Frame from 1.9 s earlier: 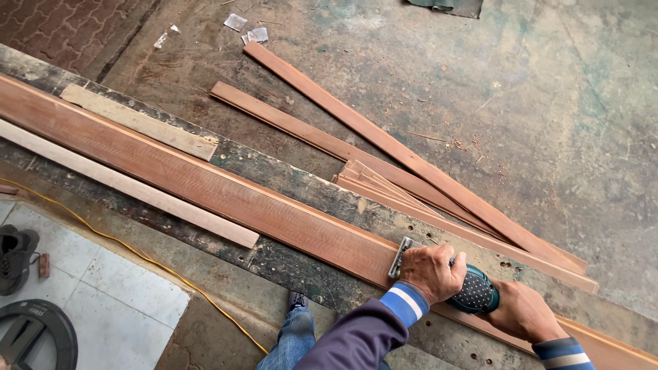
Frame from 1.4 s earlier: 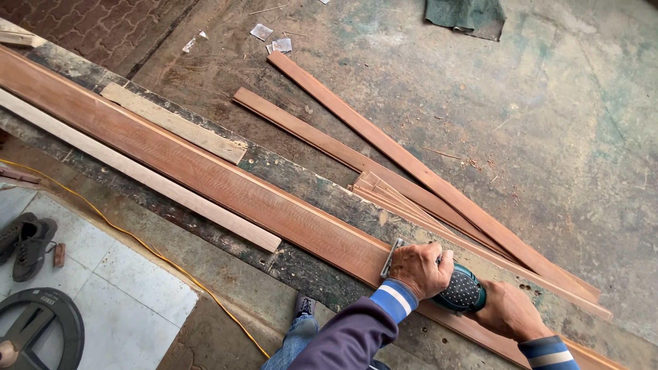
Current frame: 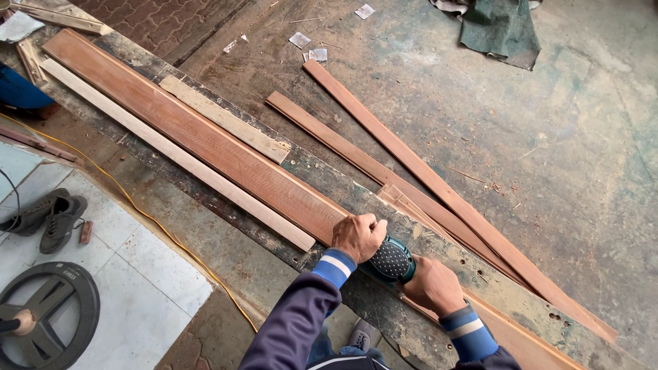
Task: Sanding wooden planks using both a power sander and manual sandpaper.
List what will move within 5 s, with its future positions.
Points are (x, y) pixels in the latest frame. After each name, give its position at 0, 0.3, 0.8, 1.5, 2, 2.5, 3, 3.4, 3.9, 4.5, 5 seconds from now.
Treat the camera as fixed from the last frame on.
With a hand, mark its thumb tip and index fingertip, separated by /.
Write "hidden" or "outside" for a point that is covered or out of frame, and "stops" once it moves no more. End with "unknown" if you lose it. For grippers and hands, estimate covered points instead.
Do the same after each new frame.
teal power sander: (389, 258) (404, 270) (371, 246) (323, 217) (290, 202) (233, 169) (204, 146) (178, 113) (160, 114) (274, 192) (413, 278)
left hand: (383, 221)/(373, 234) (402, 230)/(389, 244) (365, 202)/(355, 219) (312, 173)/(308, 190) (277, 158)/(277, 174) (219, 128)/(220, 143) (186, 105)/(188, 120) (159, 71)/(164, 89) (155, 76)/(155, 89) (278, 163)/(271, 171) (419, 242)/(405, 249)
right hand: (398, 282)/(405, 260) (410, 293)/(420, 280) (375, 265)/(391, 257) (330, 238)/(343, 229) (298, 223)/(311, 213) (239, 190)/(255, 182) (211, 164)/(227, 160) (187, 133)/(201, 126) (174, 130)/(184, 128) (286, 214)/(292, 208) (430, 306)/(430, 287)

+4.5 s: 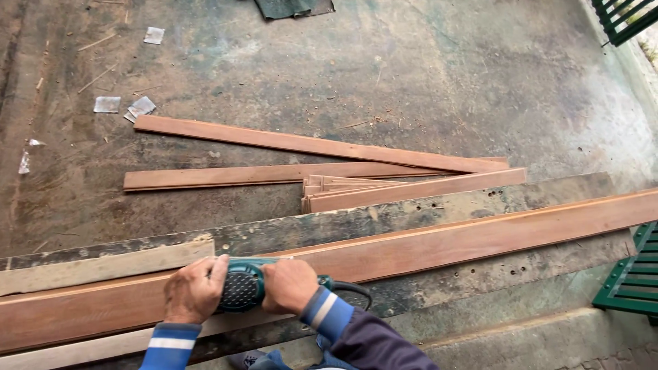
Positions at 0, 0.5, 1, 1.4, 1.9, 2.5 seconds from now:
teal power sander: (242, 285) (433, 244) (468, 240) (481, 240) (516, 222) (540, 223)
left hand: (223, 258)/(220, 268) (389, 225)/(383, 238) (417, 232)/(412, 235) (404, 236)/(397, 236) (292, 301)/(289, 297) (308, 301)/(305, 298)
right hand: (270, 294)/(269, 284) (425, 260)/(414, 246) (445, 264)/(429, 244) (435, 273)/(431, 257) (494, 263)/(501, 261) (515, 255)/(526, 249)

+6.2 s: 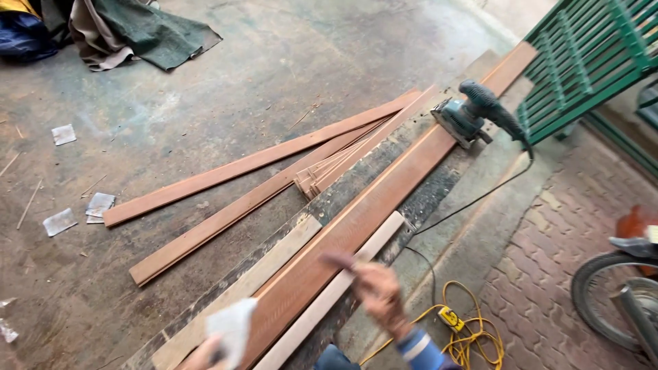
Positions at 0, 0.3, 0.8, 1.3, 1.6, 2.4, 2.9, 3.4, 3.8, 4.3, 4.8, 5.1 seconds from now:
folded brown sandpaper: (344, 263) (389, 206) (329, 264) (335, 254) (396, 181) (388, 194) (375, 187) (360, 212) (256, 329) (272, 322) (272, 327) (346, 250)
white folded sanding sheet: hidden (284, 303) (277, 313) (271, 317) (271, 317) (272, 310) (278, 302) (274, 310) outside outside outside outside
right hand: (354, 282)/(335, 263) (387, 219)/(390, 212) (335, 265)/(329, 257) (342, 266)/(340, 267) (390, 189)/(377, 183) (387, 208)/(383, 201) (375, 202)/(371, 195) (361, 226)/(355, 219) (265, 350)/(247, 340) (282, 346)/(265, 329) (292, 320)/(282, 305) (336, 261)/(331, 248)

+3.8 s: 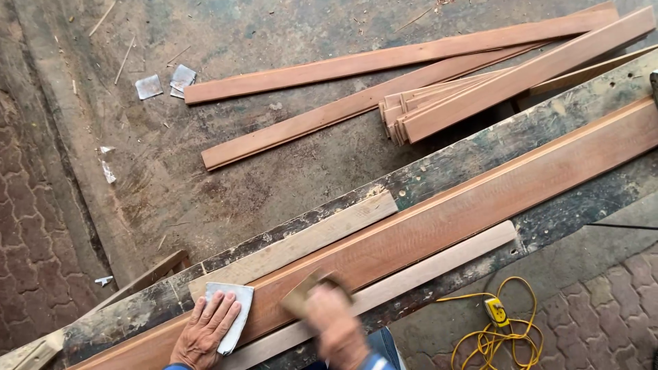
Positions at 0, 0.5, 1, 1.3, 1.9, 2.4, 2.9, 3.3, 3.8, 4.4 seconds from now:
folded brown sandpaper: (315, 293) (331, 289) (331, 298) (436, 246) (415, 233) (439, 211) (511, 176) (406, 232) (391, 256) (364, 255)
white folded sanding sheet: (228, 312) (227, 311) (221, 312) (223, 312) (224, 311) (220, 306) (222, 302) (222, 307) (218, 308) (226, 292)
left hand: (228, 330)/(237, 304) (226, 331)/(236, 303) (222, 332)/(231, 303) (226, 327)/(231, 303) (227, 328)/(232, 304) (226, 319)/(226, 299) (229, 317)/(229, 299) (227, 325)/(227, 302) (224, 325)/(226, 302) (237, 298)/(239, 284)
right hand: (320, 316)/(305, 303) (337, 316)/(323, 295) (353, 298)/(346, 281) (419, 254)/(417, 237) (397, 240)/(397, 236) (439, 217)/(432, 208) (482, 182)/(483, 159) (402, 261)/(389, 237) (399, 278)/(385, 262) (374, 274)/(364, 257)

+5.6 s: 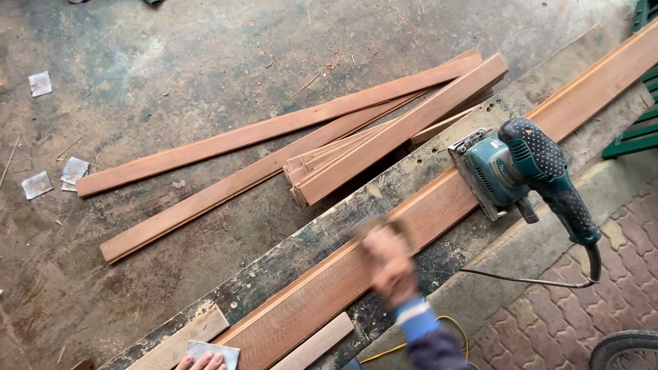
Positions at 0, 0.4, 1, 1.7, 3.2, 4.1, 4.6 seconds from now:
folded brown sandpaper: (381, 233) (305, 316) (374, 247) (299, 315) (296, 312) (411, 218) (408, 243)
white folded sanding sheet: hidden hidden (220, 362) (218, 356) (216, 353) (223, 358) outside
right hand: (369, 253)/(367, 246) (324, 324)/(315, 313) (365, 262)/(363, 241) (316, 323)/(296, 304) (309, 310)/(293, 292) (400, 229)/(405, 212) (386, 253)/(395, 236)

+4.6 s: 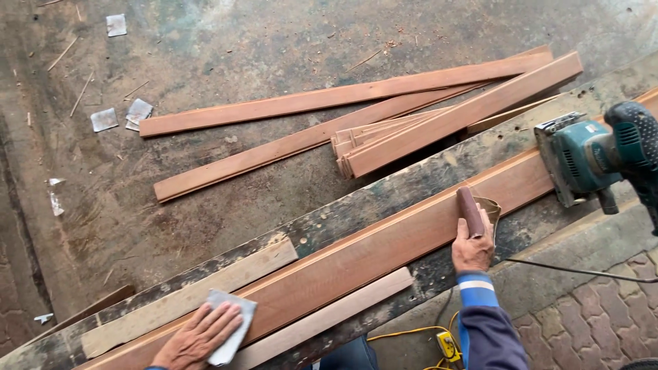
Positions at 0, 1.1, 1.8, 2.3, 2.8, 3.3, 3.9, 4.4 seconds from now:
folded brown sandpaper: (476, 212) (371, 247) (346, 286) (418, 234) (458, 203) (492, 199) (336, 259) (305, 283)
white folded sanding sheet: (229, 325) (209, 341) (204, 340) (198, 328) (259, 305) (458, 226) (247, 303) (255, 316)
left hand: (218, 340)/(242, 315) (198, 363)/(217, 334) (197, 357)/(212, 332) (195, 354)/(206, 329) (256, 325)/(268, 301) (452, 246)/(471, 221) (235, 319)/(250, 305) (243, 334)/(265, 311)
right hand: (452, 220)/(463, 204) (364, 254)/(359, 232) (341, 300)/(339, 284) (405, 238)/(412, 228) (444, 210)/(450, 190) (482, 206)/(500, 198) (348, 279)/(327, 259) (321, 301)/(302, 275)

